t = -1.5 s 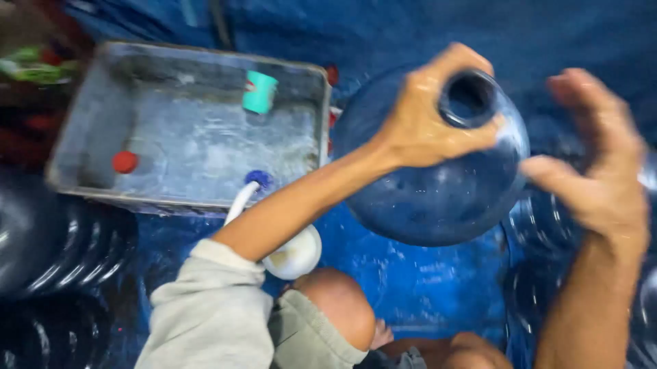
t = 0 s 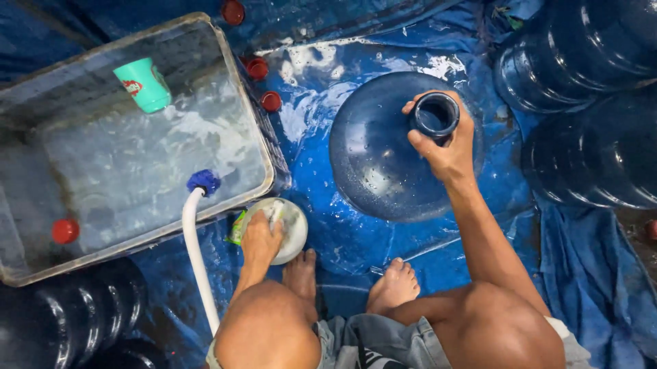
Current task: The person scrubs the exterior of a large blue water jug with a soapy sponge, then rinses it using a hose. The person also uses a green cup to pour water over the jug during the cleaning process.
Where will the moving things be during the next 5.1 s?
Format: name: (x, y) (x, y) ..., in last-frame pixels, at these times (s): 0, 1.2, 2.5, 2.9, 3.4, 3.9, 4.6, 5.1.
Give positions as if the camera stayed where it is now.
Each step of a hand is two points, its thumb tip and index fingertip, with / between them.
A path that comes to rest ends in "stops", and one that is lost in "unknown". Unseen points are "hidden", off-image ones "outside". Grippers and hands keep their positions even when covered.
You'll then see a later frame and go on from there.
large blue water jug: (404, 146) (436, 146) (443, 142) (438, 146) (431, 148) (419, 152) (420, 138) (421, 139)
soapy scrubbing sponge: (275, 214) (427, 161) (390, 143) (386, 118) (380, 115) (401, 136) (409, 116) (403, 94)
left hand: (278, 226)/(265, 220) (430, 177)/(459, 143) (415, 157)/(398, 118) (408, 136)/(390, 88) (409, 144)/(408, 89) (409, 158)/(415, 111) (422, 145)/(437, 100) (412, 125)/(426, 76)
right hand: (398, 131)/(417, 102) (484, 115)/(502, 107) (511, 107)/(527, 101) (494, 114)/(511, 106) (473, 117)/(487, 107) (444, 122)/(457, 112) (472, 106)/(488, 100) (456, 91)/(475, 87)

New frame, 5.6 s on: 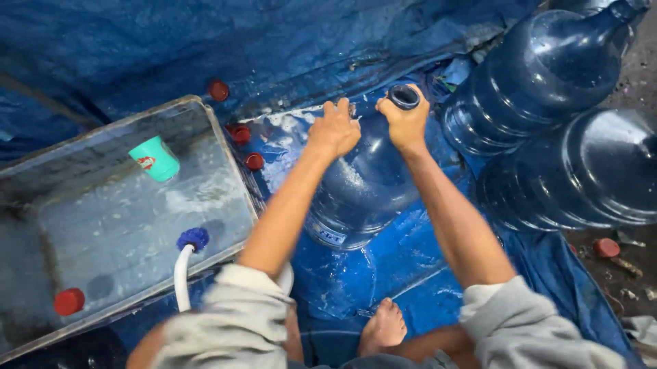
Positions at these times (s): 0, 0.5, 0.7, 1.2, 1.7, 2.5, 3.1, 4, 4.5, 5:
large blue water jug: (359, 174) (359, 178) (359, 169) (366, 173) (377, 174) (364, 173) (359, 195) (370, 192) (353, 193) (335, 181)
soapy scrubbing sponge: (347, 111) (323, 135) (345, 188) (352, 183) (352, 183) (330, 188) (309, 173) (302, 183) (305, 199) (311, 195)
left hand: (359, 126)/(347, 109) (339, 150)/(324, 122) (361, 195)/(350, 160) (367, 186)/(346, 154) (362, 179)/(337, 148) (341, 183)/(305, 153) (320, 174)/(307, 151) (318, 187)/(294, 160) (315, 196)/(285, 170) (319, 194)/(297, 168)
right hand: (379, 104)/(387, 99) (382, 135)/(391, 133) (389, 127)/(399, 126) (424, 136)/(436, 138) (436, 137)/(446, 137) (397, 137)/(408, 138) (340, 175)/(351, 159) (350, 165)/(366, 149) (338, 161)/(357, 145) (319, 164)/(329, 147)

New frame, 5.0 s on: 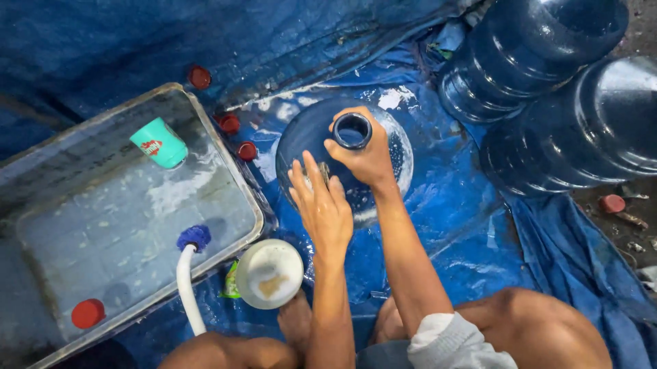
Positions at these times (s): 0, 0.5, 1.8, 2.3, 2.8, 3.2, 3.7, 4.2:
large blue water jug: (344, 159) (344, 149) (354, 158) (345, 163) (344, 169) (332, 125) (318, 153) (322, 164)
soapy scrubbing sponge: (318, 176) (346, 176) (357, 195) (378, 173) (396, 153) (381, 142) (359, 196) (373, 195)
left hand: (327, 175)/(300, 148) (361, 174)/(336, 147) (353, 107)/(339, 98) (314, 162)/(297, 154) (323, 155)/(298, 144) (363, 103)/(339, 86) (348, 156)/(345, 136) (348, 155)/(334, 132)
right hand: (325, 141)/(335, 121) (353, 115)/(373, 62) (358, 197)/(358, 168) unknown

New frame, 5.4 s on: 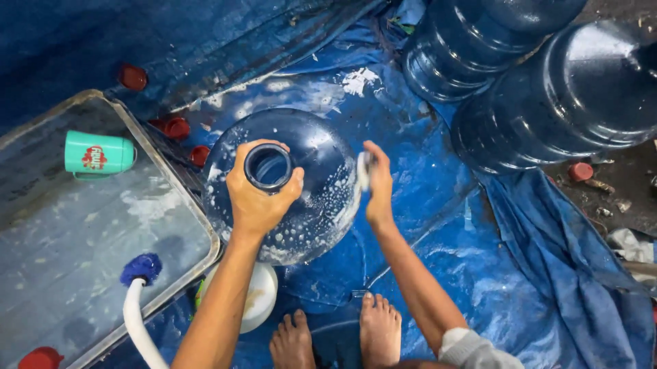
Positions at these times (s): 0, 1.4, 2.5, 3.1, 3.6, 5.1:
large blue water jug: (282, 184) (278, 182) (279, 190) (278, 191) (275, 189) (275, 199)
soapy scrubbing sponge: (364, 171) (350, 137) (345, 172) (367, 197) (367, 175) (345, 190)
left hand: (300, 165)/(275, 146) (304, 166)/(277, 144) (297, 172)/(284, 150) (295, 170)/(272, 146) (297, 171)/(270, 149) (291, 196)/(280, 173)
right hand: (373, 173)/(365, 145) (330, 166)/(336, 129) (345, 171)/(342, 136) (376, 180)/(369, 166) (379, 172)/(364, 154) (342, 187)/(347, 151)

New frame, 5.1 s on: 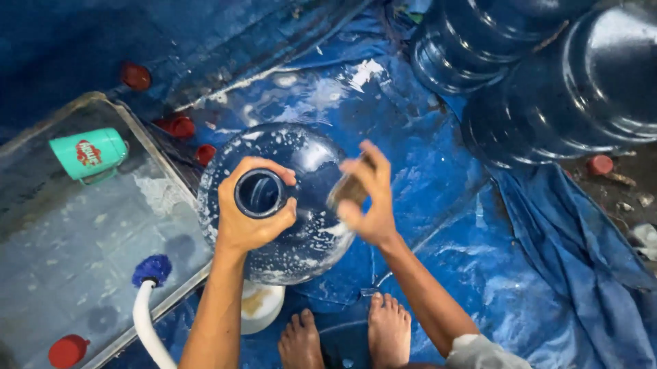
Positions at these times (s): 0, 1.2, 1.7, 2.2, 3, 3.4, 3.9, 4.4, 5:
soapy scrubbing sponge: (350, 189) (366, 186) (362, 180) (365, 207) (347, 164) (358, 204) (374, 211) (351, 246) (357, 160)
left hand: (294, 197)/(282, 174) (295, 190)/(274, 165) (291, 182)/(266, 162) (293, 195)/(280, 173) (294, 196)/(277, 175) (294, 177)/(257, 161) (306, 192)/(300, 170) (301, 196)/(295, 174) (302, 197)/(291, 174)
right hand: (347, 186)/(351, 149) (363, 194)/(364, 170) (348, 217)/(355, 168) (377, 207)/(367, 178) (349, 183)/(337, 146) (363, 197)/(356, 165) (385, 197)/(374, 173) (357, 245)/(352, 207) (355, 192)/(336, 167)

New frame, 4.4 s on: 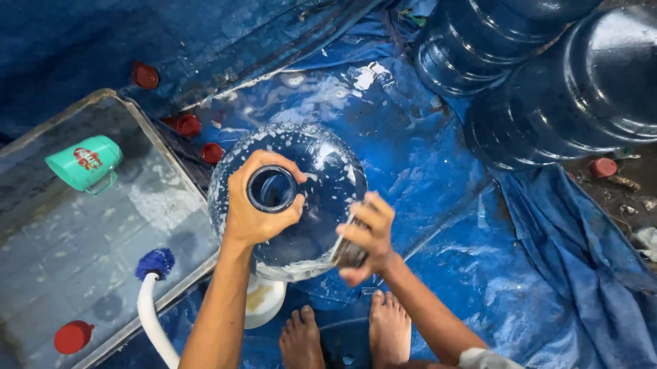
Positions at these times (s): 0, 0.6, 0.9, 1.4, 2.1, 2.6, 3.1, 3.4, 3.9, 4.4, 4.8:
large blue water jug: (287, 201) (288, 200) (290, 201) (293, 197) (289, 198) (292, 193) (280, 188) (291, 190) (288, 187) (290, 188) (300, 190)
soapy scrubbing sponge: (351, 246) (357, 162) (362, 220) (366, 237) (354, 175) (289, 130) (336, 177) (336, 182) (337, 192) (365, 176) (342, 137)
left hand: (302, 195)/(296, 173) (303, 196)/(292, 173) (305, 193)/(292, 172) (302, 194)/(288, 172) (301, 183)/(288, 169) (306, 187)/(287, 174) (299, 182)/(283, 169) (305, 187)/(278, 168) (305, 187)/(276, 166) (303, 185)/(276, 163) (303, 188)/(274, 171)
right hand: (357, 244)/(353, 208) (355, 192)/(337, 168) (359, 245)/(348, 207) (381, 240)/(371, 213) (367, 163)/(348, 141) (282, 129)/(276, 107) (322, 180)/(327, 144) (237, 134)/(232, 119) (329, 189)/(324, 167) (369, 158)/(352, 140) (345, 126)/(323, 123)

